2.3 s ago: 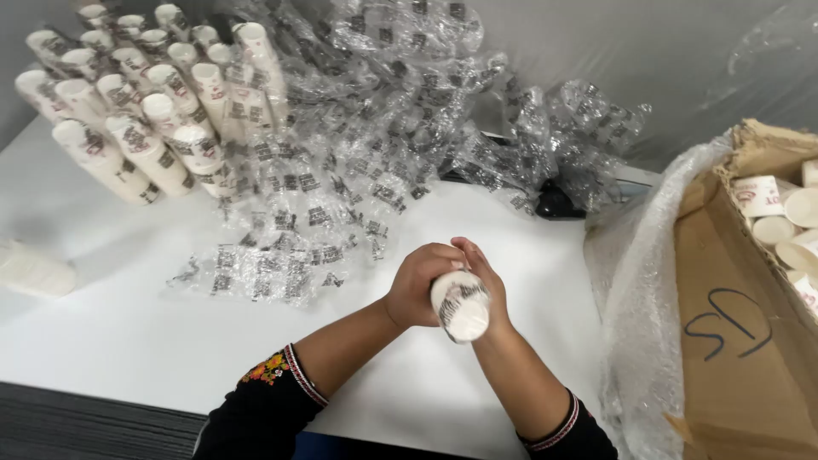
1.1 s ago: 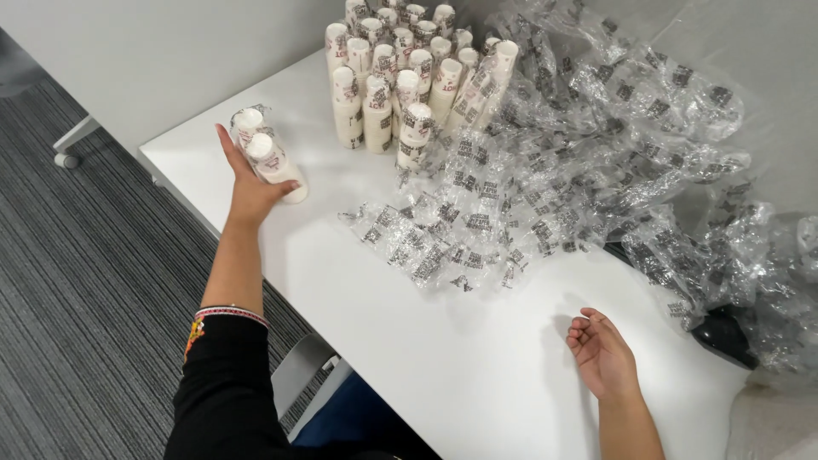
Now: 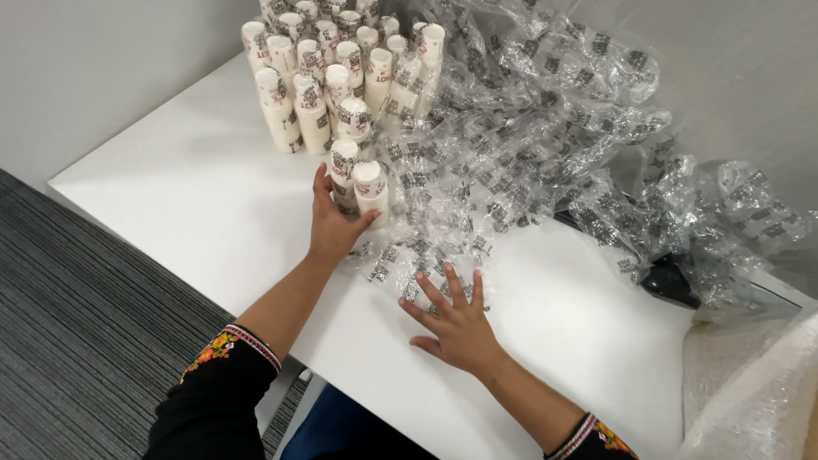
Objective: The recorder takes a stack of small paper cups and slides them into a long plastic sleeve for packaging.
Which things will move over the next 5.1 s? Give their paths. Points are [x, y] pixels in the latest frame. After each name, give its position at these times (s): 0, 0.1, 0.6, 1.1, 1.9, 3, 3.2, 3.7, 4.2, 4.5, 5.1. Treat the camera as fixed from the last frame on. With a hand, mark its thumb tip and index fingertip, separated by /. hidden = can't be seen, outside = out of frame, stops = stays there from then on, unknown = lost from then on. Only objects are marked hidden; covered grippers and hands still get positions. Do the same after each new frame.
sleeved stack of paper cups: [343, 175] [344, 171] [359, 176] stops
bunch of clear printed plastic sleeves: [428, 249] [428, 234] [468, 209] [490, 224] [516, 229] stops
short stack of nested paper cups: hidden hidden hidden hidden outside [546, 343] [548, 345] [554, 351] [553, 345] [551, 348] [552, 355]
small printed paper cup: hidden hidden hidden hidden hidden outside outside [569, 368] hidden hidden hidden
small printed paper cup: hidden hidden hidden hidden hidden hidden hidden hidden outside outside [558, 356]
left hand: [379, 214]/[321, 165] [375, 212]/[318, 165] [369, 210]/[307, 160] [445, 305]/[472, 287] [527, 310]/[541, 302] [544, 363]/[567, 319] [546, 366]/[567, 322] [537, 367]/[570, 335] [548, 365]/[570, 330] [548, 369]/[567, 320] [542, 377]/[573, 339]
right hand: [408, 344]/[401, 303] [411, 321]/[406, 284] [485, 251]/[473, 241] [518, 301]/[516, 288] outside outside outside [557, 375]/[558, 358] outside outside [551, 371]/[550, 376]

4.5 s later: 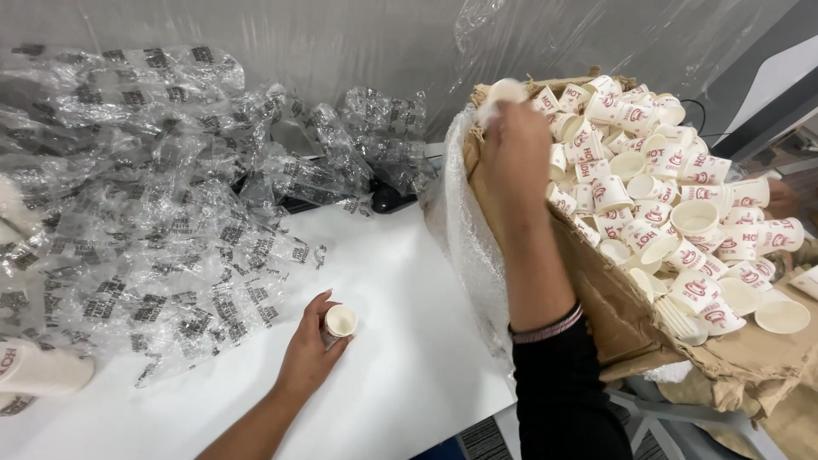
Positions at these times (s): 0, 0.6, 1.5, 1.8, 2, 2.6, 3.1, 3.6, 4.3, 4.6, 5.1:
small printed paper cup: [504, 100] [343, 325] hidden hidden hidden hidden hidden hidden hidden hidden hidden
small printed paper cup: hidden hidden [621, 219] [443, 262] [351, 308] hidden hidden hidden hidden hidden hidden
small printed paper cup: hidden hidden hidden hidden hidden hidden hidden hidden hidden [595, 224] [590, 241]
left hand: [352, 337]/[328, 293] [354, 346]/[344, 301] [357, 342]/[345, 309] [356, 343]/[334, 296] [352, 339]/[322, 293] [351, 348]/[345, 307] stops
right hand: [492, 118]/[494, 109] [348, 341]/[353, 342] [623, 213]/[629, 225] [440, 277]/[460, 257] [354, 323]/[347, 299] [357, 325]/[360, 297] [360, 297]/[360, 278] [354, 305]/[350, 286] [612, 222]/[647, 199] [585, 239]/[602, 220] [570, 249]/[589, 230]

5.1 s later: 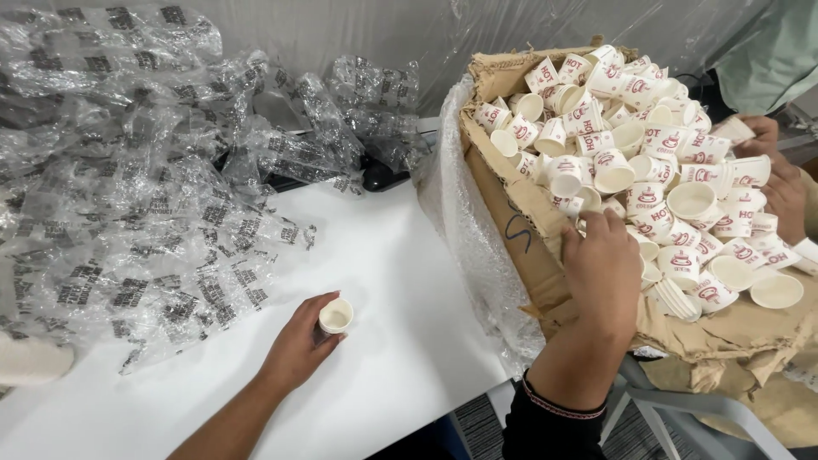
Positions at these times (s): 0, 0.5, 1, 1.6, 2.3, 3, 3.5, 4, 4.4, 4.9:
short stack of nested paper cups: [335, 317] [376, 303] [369, 289] [358, 284] [376, 271] [396, 258] [398, 264] [415, 259] [398, 265] [381, 271]
small printed paper cup: [588, 222] [609, 239] [375, 283] hidden hidden hidden hidden hidden hidden hidden
small printed paper cup: hidden hidden hidden hidden hidden hidden [604, 232] [416, 244] hidden hidden
small printed paper cup: hidden hidden hidden hidden hidden hidden hidden [571, 211] [571, 211] [605, 211]
left hand: [343, 335]/[336, 293] [384, 322]/[376, 280] [366, 319]/[357, 273] [359, 284]/[360, 241] [547, 199]/[554, 186] [520, 255]/[525, 218] [604, 272]/[591, 226] [413, 261]/[401, 253] [505, 246]/[485, 214] [585, 209]/[594, 184]
right hand: [568, 230]/[587, 210] [610, 259]/[606, 245] [359, 313]/[348, 302] [344, 301]/[361, 258] [397, 256]/[399, 240] [390, 278]/[408, 239] [383, 286]/[398, 242] [393, 273]/[430, 227] [387, 275]/[404, 237] [394, 279]/[383, 254]

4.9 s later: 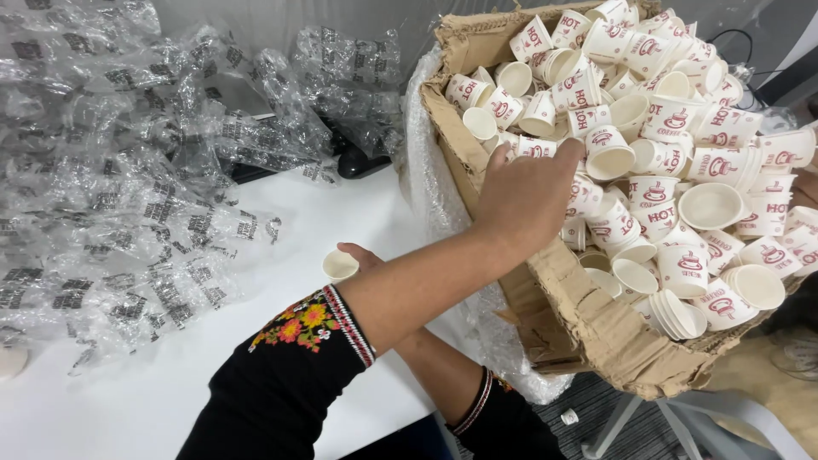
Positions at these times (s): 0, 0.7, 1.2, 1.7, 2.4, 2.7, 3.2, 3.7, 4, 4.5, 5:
short stack of nested paper cups: [340, 267] [355, 265] [314, 291] [325, 291] [321, 294] [320, 296] [321, 292] [324, 295] [322, 298] [325, 300] [299, 295]
small printed paper cup: [579, 194] [351, 262] hidden hidden hidden hidden hidden hidden hidden hidden hidden
small printed paper cup: hidden hidden hidden hidden [351, 212] [313, 291] hidden hidden hidden hidden hidden
small printed paper cup: hidden hidden hidden hidden hidden hidden hidden [518, 87] [518, 87] [521, 79] [297, 264]
left hand: [556, 192]/[569, 160] [362, 276]/[358, 240] [334, 303]/[322, 262] [347, 317]/[314, 253] [342, 317]/[303, 254] [339, 314]/[298, 253] [338, 316]/[321, 267] [341, 319]/[325, 268] [339, 324]/[324, 271] [342, 323]/[327, 272] [321, 313]/[277, 258]
right hand: [352, 276]/[343, 248] [331, 293]/[355, 237] [364, 258]/[361, 214] [478, 139]/[473, 129] [377, 237]/[374, 229] [347, 298]/[333, 285] [502, 114]/[491, 87] [566, 203]/[553, 177] [671, 252]/[618, 263] [633, 299]/[633, 252] [303, 286]/[282, 275]

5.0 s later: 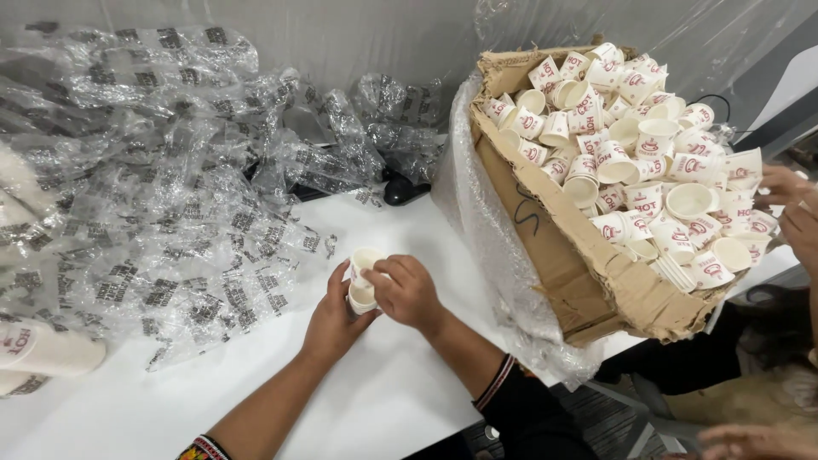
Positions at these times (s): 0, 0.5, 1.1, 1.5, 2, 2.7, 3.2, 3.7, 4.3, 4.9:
small printed paper cup: hidden hidden [526, 212] [357, 285] hidden hidden hidden hidden hidden hidden
small printed paper cup: hidden hidden hidden hidden [612, 158] [560, 183] [366, 285] hidden hidden hidden
small printed paper cup: hidden hidden hidden hidden hidden hidden hidden [591, 168] [428, 240] hidden
left hand: [379, 315]/[345, 262] [376, 314]/[364, 268] [381, 316]/[365, 267] [365, 319]/[345, 264] [380, 314]/[350, 259] [380, 312]/[359, 264] [379, 315]/[360, 267] [381, 311]/[364, 266] [378, 312]/[361, 267] [381, 314]/[367, 275]
right hand: [376, 283]/[365, 269] [475, 232]/[482, 216] [536, 238]/[543, 223] [367, 308]/[352, 294] [596, 171]/[597, 167] [571, 210]/[577, 199] [405, 290]/[383, 275] [574, 178]/[578, 170] [427, 266]/[434, 256] [513, 167]/[509, 149]

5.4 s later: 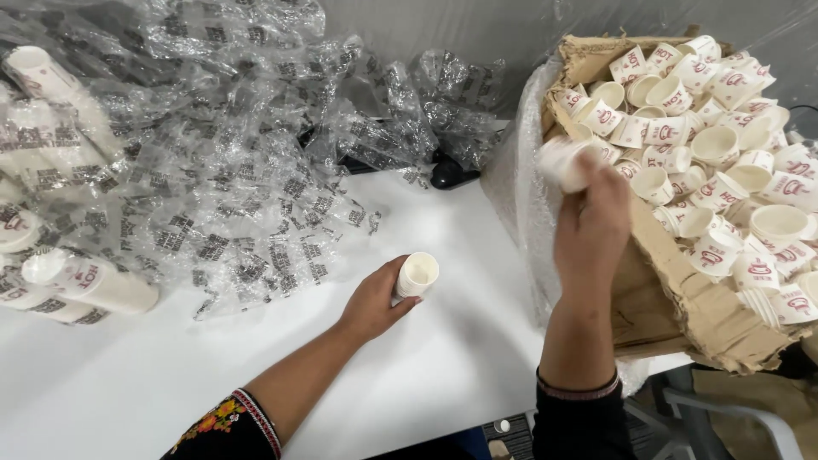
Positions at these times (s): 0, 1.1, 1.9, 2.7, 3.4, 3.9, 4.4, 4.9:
short stack of nested paper cups: [417, 275] [407, 259] [402, 261] [399, 264] stops
left hand: [420, 300]/[411, 258] [390, 277]/[391, 250] [386, 271]/[387, 256] [385, 269]/[384, 257] stops
right hand: [576, 186]/[582, 155] [414, 262]/[429, 223] [407, 270]/[424, 228] [401, 278]/[421, 232] [397, 282]/[417, 236] [395, 286]/[416, 238] stops

